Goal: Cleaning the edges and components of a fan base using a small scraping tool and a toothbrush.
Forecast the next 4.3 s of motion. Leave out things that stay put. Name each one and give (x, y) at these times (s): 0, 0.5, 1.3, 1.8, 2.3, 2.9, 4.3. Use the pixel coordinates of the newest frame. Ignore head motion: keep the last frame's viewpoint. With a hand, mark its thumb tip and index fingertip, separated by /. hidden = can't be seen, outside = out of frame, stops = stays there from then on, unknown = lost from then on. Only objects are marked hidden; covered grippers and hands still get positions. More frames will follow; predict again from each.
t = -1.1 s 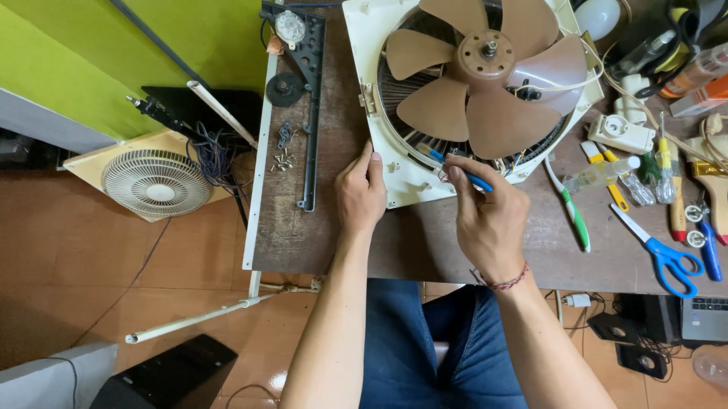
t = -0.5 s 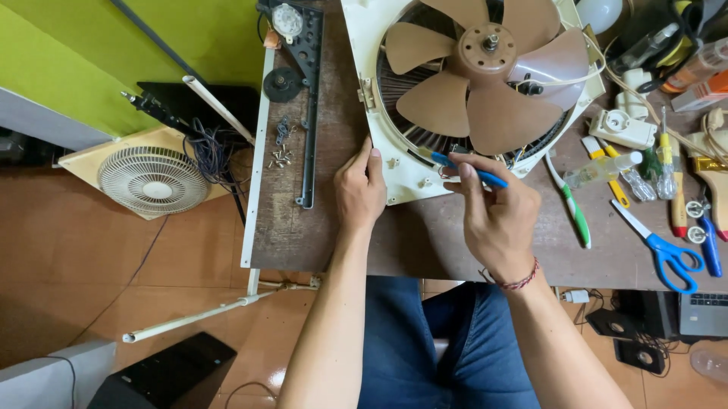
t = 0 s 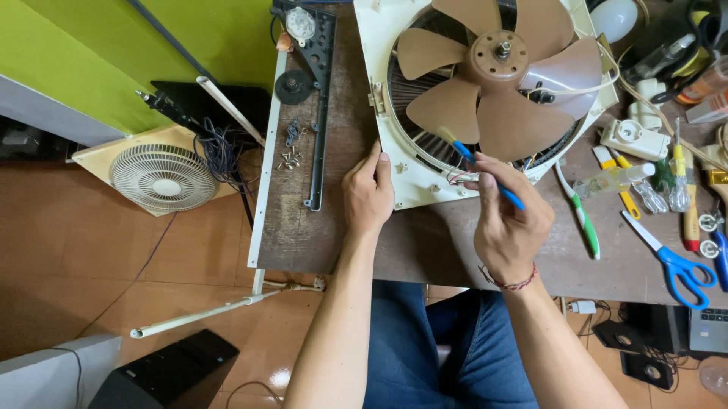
small blue-handled brush tool: (482, 169) (490, 180) (542, 213) (560, 242) (512, 221) (592, 203) (533, 199)
left hand: (383, 154)/(380, 138) (383, 154)/(380, 137) (392, 163)/(379, 144) (387, 168)/(377, 143) (387, 171)/(379, 146) (385, 171)/(380, 147) (390, 173)/(379, 146)
right hand: (490, 174)/(478, 165) (496, 184)/(491, 174) (555, 222)/(552, 222) (568, 248)/(569, 241) (512, 221)/(509, 214) (596, 205)/(591, 198) (536, 227)/(542, 210)

